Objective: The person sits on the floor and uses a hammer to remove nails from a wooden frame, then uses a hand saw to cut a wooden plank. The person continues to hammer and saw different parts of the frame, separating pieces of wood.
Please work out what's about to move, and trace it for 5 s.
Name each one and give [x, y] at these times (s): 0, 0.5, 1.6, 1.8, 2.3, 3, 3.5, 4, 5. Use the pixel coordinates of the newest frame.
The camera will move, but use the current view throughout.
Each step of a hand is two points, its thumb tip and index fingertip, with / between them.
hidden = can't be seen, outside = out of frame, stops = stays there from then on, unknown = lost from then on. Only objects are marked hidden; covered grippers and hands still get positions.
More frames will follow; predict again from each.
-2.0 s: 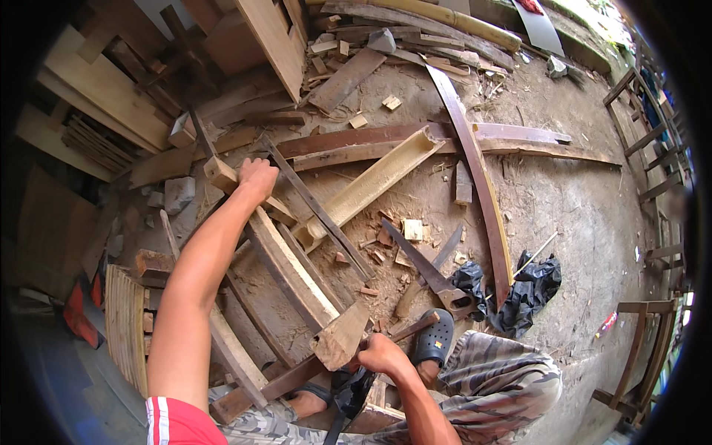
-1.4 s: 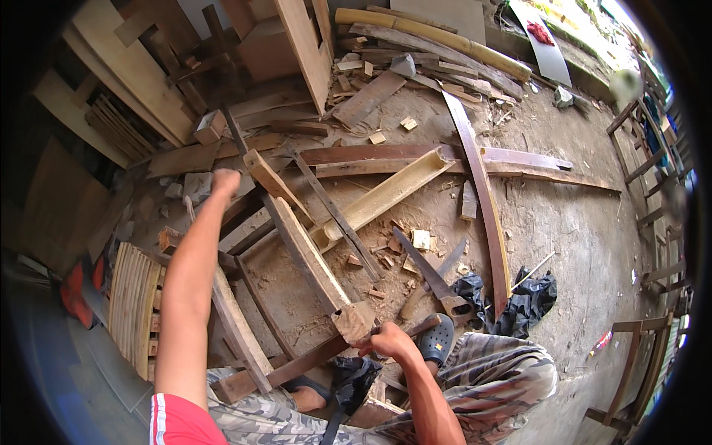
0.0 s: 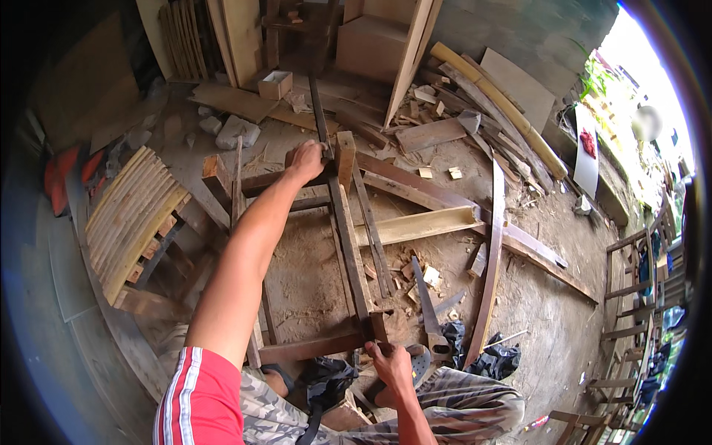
long dark wooden slat: [337, 206] [333, 193] [328, 188] [330, 189] [326, 183] [250, 193] [244, 320] [257, 326] [306, 248]
left hand: [327, 162]/[325, 149] [324, 162]/[325, 152] [326, 166]/[331, 164] [328, 165]/[331, 160] [320, 164]/[317, 153] [229, 158]/[221, 138] [149, 287]/[138, 272] [174, 306]/[168, 292] [220, 270]/[208, 285]
right hand: [370, 345]/[377, 352] [368, 350]/[382, 346] [370, 359]/[377, 359] [368, 363]/[378, 361] [364, 356]/[373, 359] [377, 367]/[378, 362] [445, 347]/[447, 334] [446, 347]/[450, 329] [470, 305]/[474, 290]

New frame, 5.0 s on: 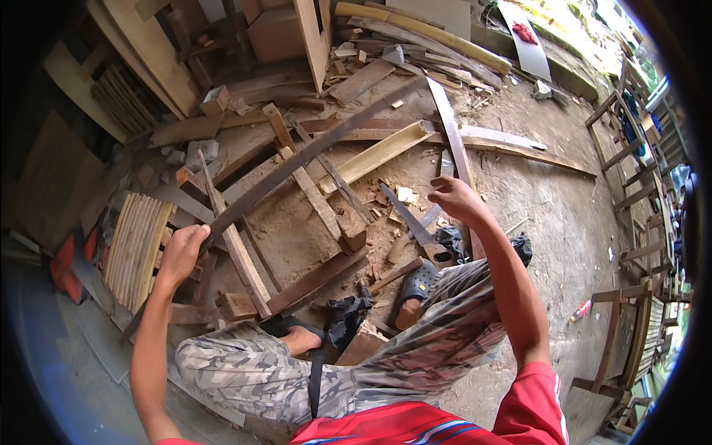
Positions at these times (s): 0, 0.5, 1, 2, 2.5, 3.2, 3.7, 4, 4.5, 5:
long dark wooden slat: [261, 189] [300, 173] [311, 196] [324, 239] [323, 242] [319, 243] [320, 242] [317, 243] [322, 244] [305, 252]
hand saw with wooden handle: [417, 228] [427, 227] [412, 229] [495, 148] [345, 254] [332, 291] [326, 283] [330, 288] [344, 303] [310, 253]
left hand: [204, 226]/[203, 246] [248, 210]/[256, 236] [289, 209]/[274, 233] [312, 238]/[301, 261] [309, 243]/[298, 267] [295, 245]/[289, 265] [291, 246]/[282, 272] [294, 247]/[282, 267] [304, 245]/[295, 264] [308, 270]/[294, 256]
right hand: [431, 193]/[434, 182] [435, 256]/[439, 256] [422, 257]/[432, 258] [519, 222]/[512, 227] [381, 344]/[384, 329] [370, 370]/[375, 359] [359, 345]/[365, 343] [363, 353]/[368, 348] [370, 364]/[374, 361] [336, 318]/[350, 304]

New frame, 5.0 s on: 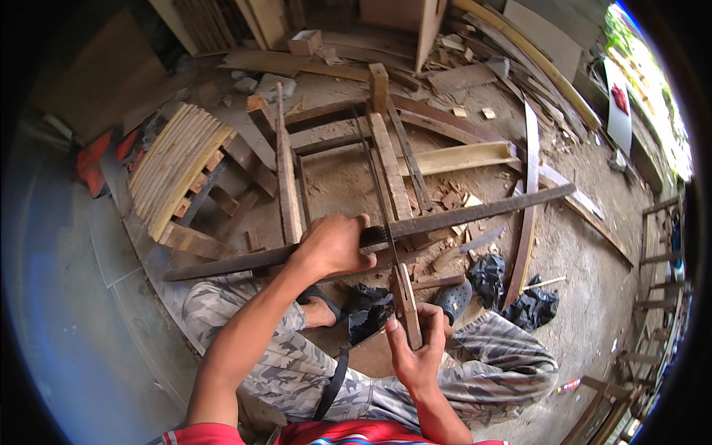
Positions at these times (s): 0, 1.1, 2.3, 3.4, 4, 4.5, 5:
hand saw with wooden handle: [392, 245] [391, 253] [402, 320] [398, 291] [407, 332] [397, 316] [398, 306]
left hand: [370, 256]/[358, 234] [363, 250]/[351, 240] [358, 253]/[350, 247] [360, 248]/[347, 242] [356, 250]/[348, 246] [358, 251]/[346, 240] [359, 248]/[346, 238]
right hand: [390, 323]/[409, 312] [397, 330]/[412, 295] [404, 384]/[418, 355] [400, 370]/[419, 340] [411, 404]/[424, 379] [401, 398]/[418, 368] [404, 392]/[421, 355]

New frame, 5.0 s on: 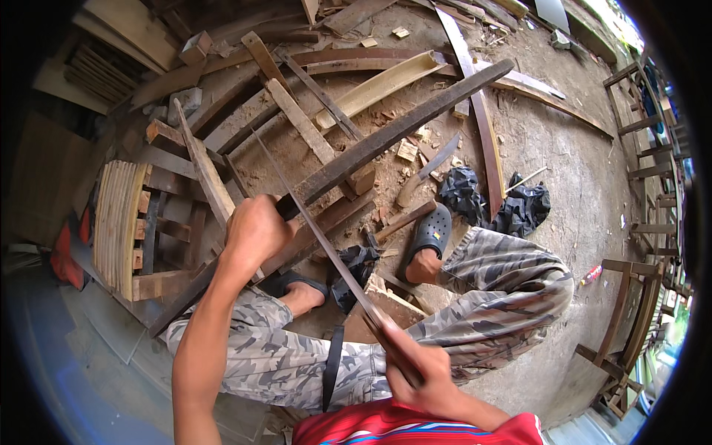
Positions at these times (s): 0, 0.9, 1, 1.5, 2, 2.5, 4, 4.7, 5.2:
hand saw with wooden handle: [343, 269] [312, 217] [327, 234] [315, 213] [313, 204] [316, 218] [354, 264] [322, 218] [345, 258]
right hand: [391, 359]/[385, 317] [358, 308]/[352, 257] [376, 326]/[371, 281] [362, 303]/[357, 257] [353, 289]/[351, 242] [362, 299]/[357, 255] [390, 331]/[388, 294] [374, 307]/[365, 260] [389, 342]/[385, 297]

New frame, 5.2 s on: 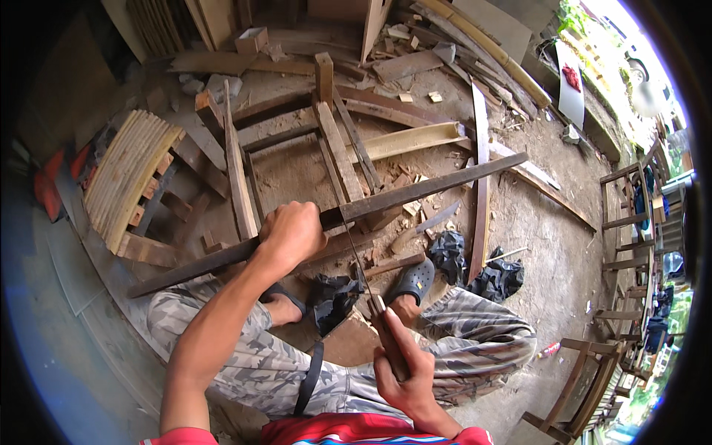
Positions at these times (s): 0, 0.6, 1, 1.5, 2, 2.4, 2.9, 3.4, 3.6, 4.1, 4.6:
long dark wooden slat: [333, 217] [332, 212] [332, 209] [330, 210] [329, 210] [327, 213] [322, 210] [320, 211] [320, 207] [326, 209] [328, 208]
hand saw with wooden handle: [364, 276] [377, 305] [350, 228] [344, 224] [349, 220] [371, 293] [371, 307] [369, 315] [349, 246] [365, 283] [376, 308]
left hand: [312, 232]/[304, 231] [314, 230]/[301, 226] [306, 222]/[306, 224] [305, 223]/[305, 223] [306, 225]/[303, 225] [305, 222]/[300, 222] [304, 224]/[297, 220] [309, 224]/[294, 216] [305, 223]/[294, 217] stops
right hand: [383, 356]/[392, 315] [396, 385]/[410, 343] [372, 312]/[378, 266] [371, 308]/[378, 261] [370, 310]/[377, 263] [387, 367]/[396, 327] [391, 388]/[401, 352] [392, 390]/[400, 359] [367, 326]/[375, 282] [382, 350]/[390, 314] [392, 367]/[399, 338]

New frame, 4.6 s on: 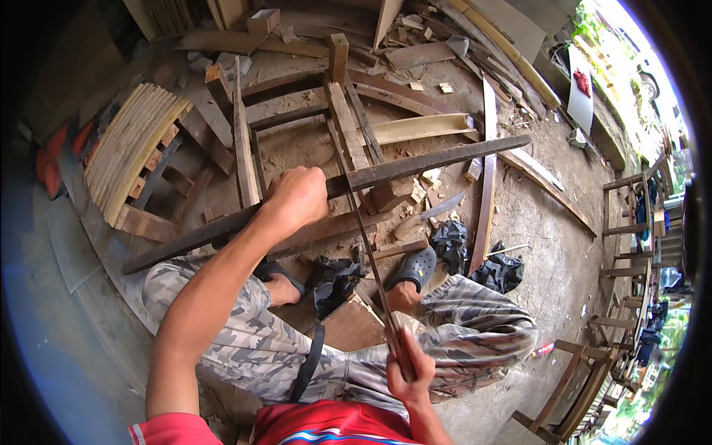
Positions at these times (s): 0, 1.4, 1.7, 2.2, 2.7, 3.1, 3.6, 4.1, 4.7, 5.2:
hand saw with wooden handle: [380, 289] [360, 229] [381, 293] [380, 298] [370, 263] [359, 204] [364, 227] [378, 275] [366, 241] [379, 283]
left hand: [314, 202]/[304, 198] [312, 204]/[301, 198] [309, 201]/[301, 195] [311, 198]/[306, 196] [311, 197]/[312, 197] [315, 197]/[315, 196] stops
right hand: [394, 351]/[402, 321] [374, 310]/[381, 269] [396, 374]/[408, 333] [396, 375]/[408, 335] [386, 336]/[398, 295] [376, 280]/[384, 236] [385, 313]/[394, 269] [395, 348]/[402, 307] [382, 315]/[394, 272] [391, 344]/[400, 308]

